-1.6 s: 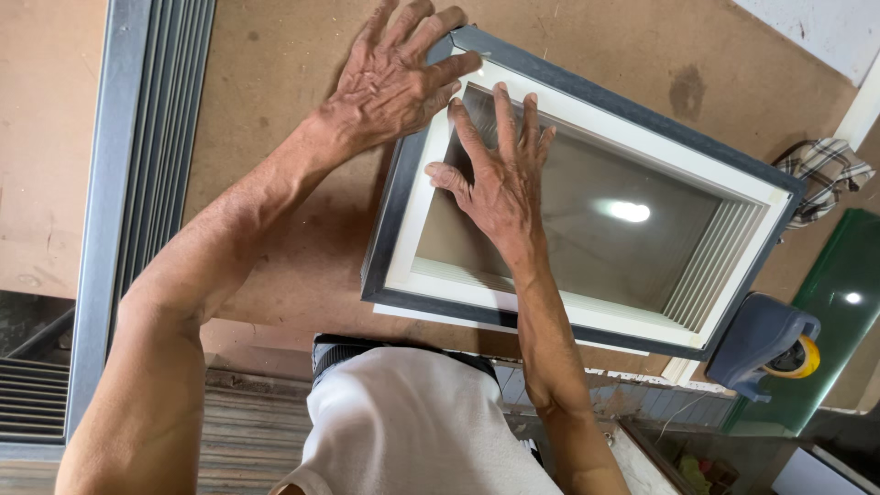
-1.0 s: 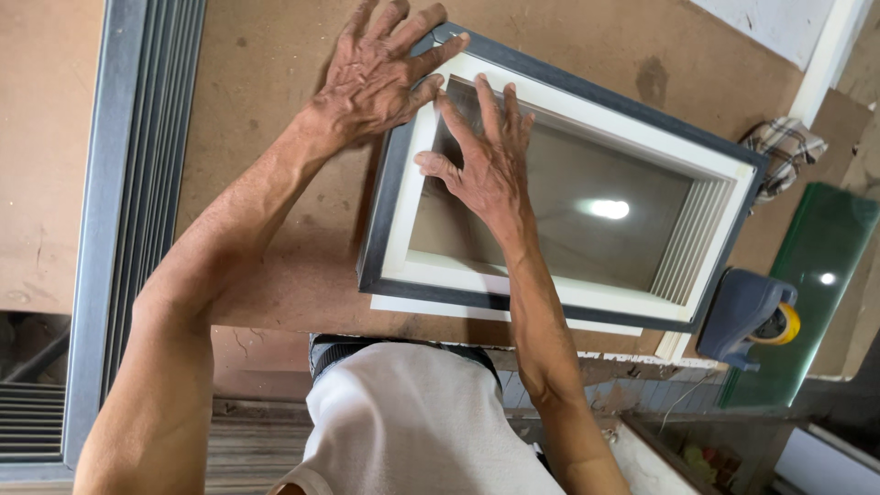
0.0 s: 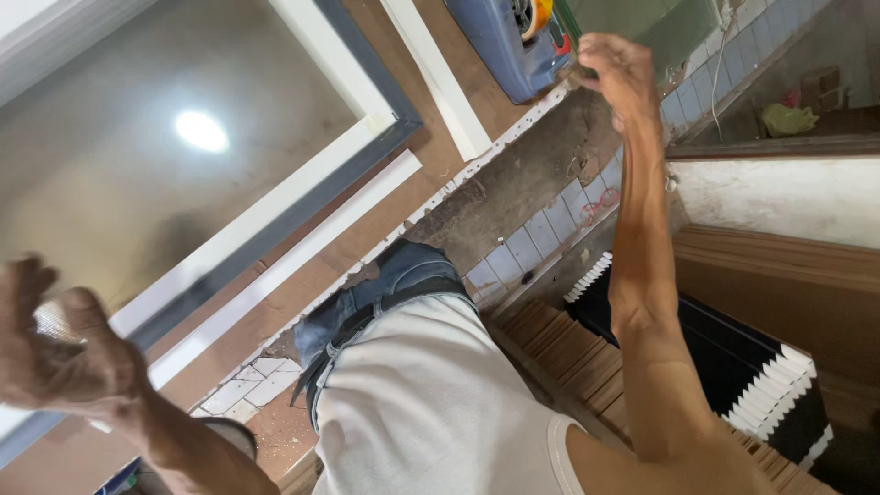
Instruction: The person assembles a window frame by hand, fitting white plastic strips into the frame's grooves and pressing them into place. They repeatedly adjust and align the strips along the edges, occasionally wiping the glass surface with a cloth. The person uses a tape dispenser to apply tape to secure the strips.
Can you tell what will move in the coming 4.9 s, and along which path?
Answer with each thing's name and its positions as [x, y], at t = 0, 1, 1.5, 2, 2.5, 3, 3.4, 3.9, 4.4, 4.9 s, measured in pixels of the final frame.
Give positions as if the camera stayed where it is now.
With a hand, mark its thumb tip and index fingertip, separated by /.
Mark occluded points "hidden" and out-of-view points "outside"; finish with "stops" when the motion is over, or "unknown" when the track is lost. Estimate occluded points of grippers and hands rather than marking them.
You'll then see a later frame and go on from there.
small piece of clear tape: hidden [570, 80] [552, 107] [238, 242] [76, 430] [95, 377] [100, 374] [77, 377] [98, 331] [102, 328]
left hand: [115, 281]/[75, 255] [393, 245]/[390, 232] [411, 231]/[402, 209] [230, 271]/[232, 257] [49, 483]/[68, 462] [50, 421]/[79, 396] [48, 411]/[76, 393] [35, 437]/[74, 418] [74, 341]/[27, 343] [79, 340]/[41, 341]
right hand: [583, 59]/[579, 44] [574, 94]/[573, 88] [579, 119]/[560, 102] [278, 246]/[231, 245] [81, 351]/[21, 355] [97, 354]/[37, 372] [96, 352]/[35, 370] [96, 351]/[58, 381] [68, 361]/[54, 363] [83, 361]/[53, 362]

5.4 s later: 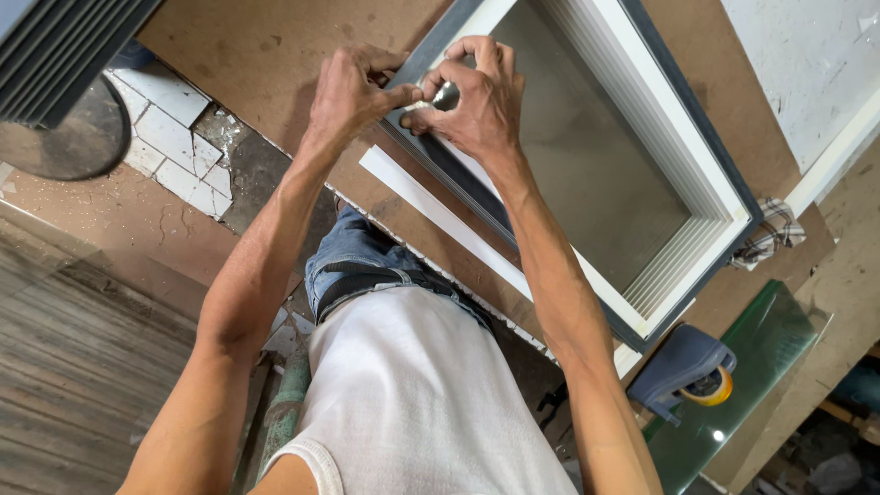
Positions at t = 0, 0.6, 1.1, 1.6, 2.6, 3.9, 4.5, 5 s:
dark grey rectangular window frame: hidden hidden hidden hidden hidden [770, 5] [685, 140] [657, 163]
small piece of clear tape: [417, 104] [381, 62] [381, 62] [381, 62] hidden hidden hidden hidden
left hand: [416, 94]/[401, 58] [427, 68]/[424, 72] [439, 91]/[427, 111] [581, 218]/[566, 213] [604, 201]/[608, 184] outside [574, 198]/[607, 184] outside
right hand: [409, 124]/[432, 101] [641, 304]/[683, 298] [621, 340]/[649, 337] [653, 440]/[669, 422] [715, 373]/[727, 365] [808, 338]/[797, 295] [694, 306]/[706, 301] [664, 320]/[668, 307]

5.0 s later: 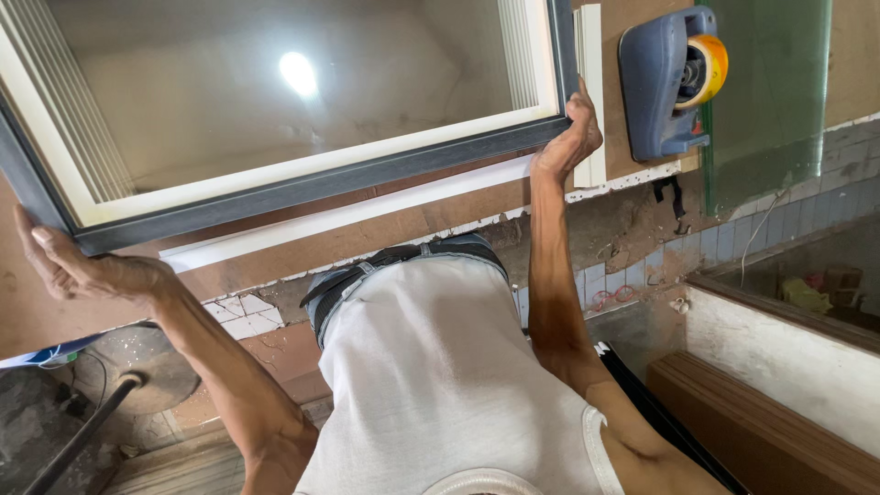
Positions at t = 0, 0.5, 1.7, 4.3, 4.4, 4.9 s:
clear glass pane: hidden hidden hidden [489, 100] [385, 95] [250, 101]
left hand: [42, 231]/[29, 216] [39, 248]/[24, 204] [176, 219]/[193, 166] outside [28, 58]/[25, 49] [57, 183]/[9, 182]
right hand: [574, 106]/[575, 85] [581, 107]/[580, 73] [742, 182]/[754, 202] [806, 55]/[807, 60] [714, 33]/[716, 32] [499, 14]/outside

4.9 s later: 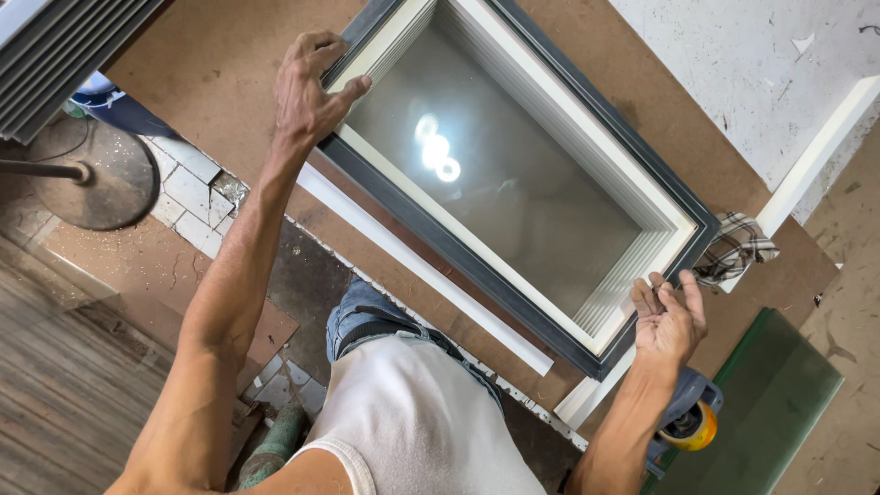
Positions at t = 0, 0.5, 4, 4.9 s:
dark grey rectangular window frame: [509, 168] [509, 168] [559, 132] [590, 150]
clear glass pane: [506, 172] [511, 170] [554, 130] [586, 147]
left hand: [366, 83]/[343, 50] [371, 85]/[341, 32] [777, 227]/[764, 195] unknown
right hand: [664, 288]/[684, 269] [668, 282]/[685, 267] [696, 326]/[692, 312] [671, 341]/[671, 325]

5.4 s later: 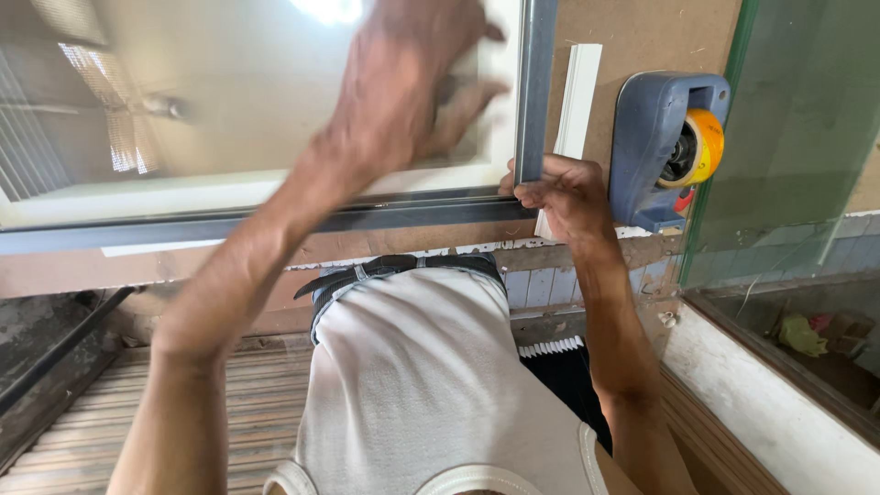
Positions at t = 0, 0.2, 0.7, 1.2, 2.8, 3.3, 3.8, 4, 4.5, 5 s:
dark grey rectangular window frame: [254, 76] [238, 91] [223, 123] [210, 121] [234, 152] stops
clear glass pane: [254, 73] [234, 88] [222, 120] [209, 118] [234, 152] stops
right hand: [519, 193]/[513, 171] [515, 193]/[510, 167] [542, 193]/[511, 160] [527, 199]/[508, 154] [524, 217]/[578, 106] [484, 155]/[488, 147] [499, 144]/[498, 135] [499, 146]/[497, 136] [512, 140]/[510, 134] [514, 138]/[512, 121]

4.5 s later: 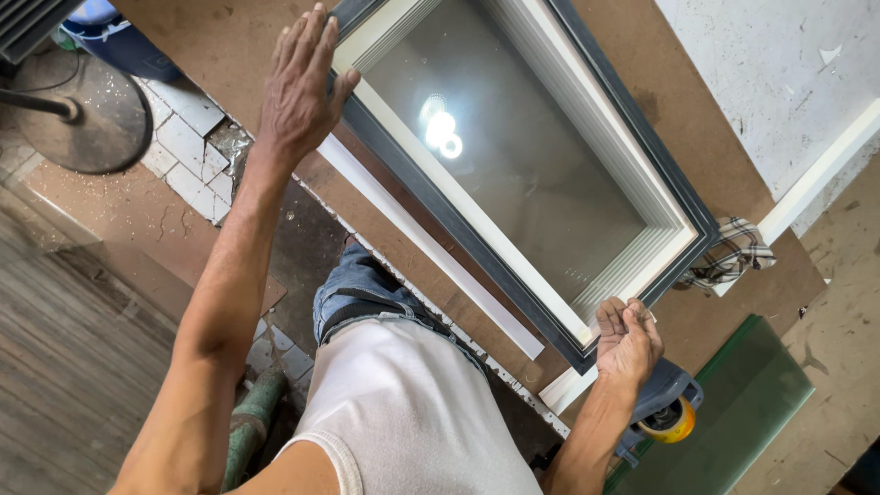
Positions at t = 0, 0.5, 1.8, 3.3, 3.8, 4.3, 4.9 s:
dark grey rectangular window frame: [505, 155] [505, 155] [547, 122] [524, 157] [517, 153] [504, 145] [507, 131]
clear glass pane: [502, 158] [499, 160] [520, 110] [513, 150] [509, 149] [499, 142] [504, 130]
left hand: [352, 76]/[323, 19] [343, 63]/[336, 19] [304, 6]/[318, 25] unknown
right hand: [630, 307]/[633, 303] [635, 308]/[633, 297] [637, 320]/[665, 308] [615, 334]/[628, 330] [622, 339]/[635, 320] [618, 330]/[638, 329] [576, 333]/[639, 326]

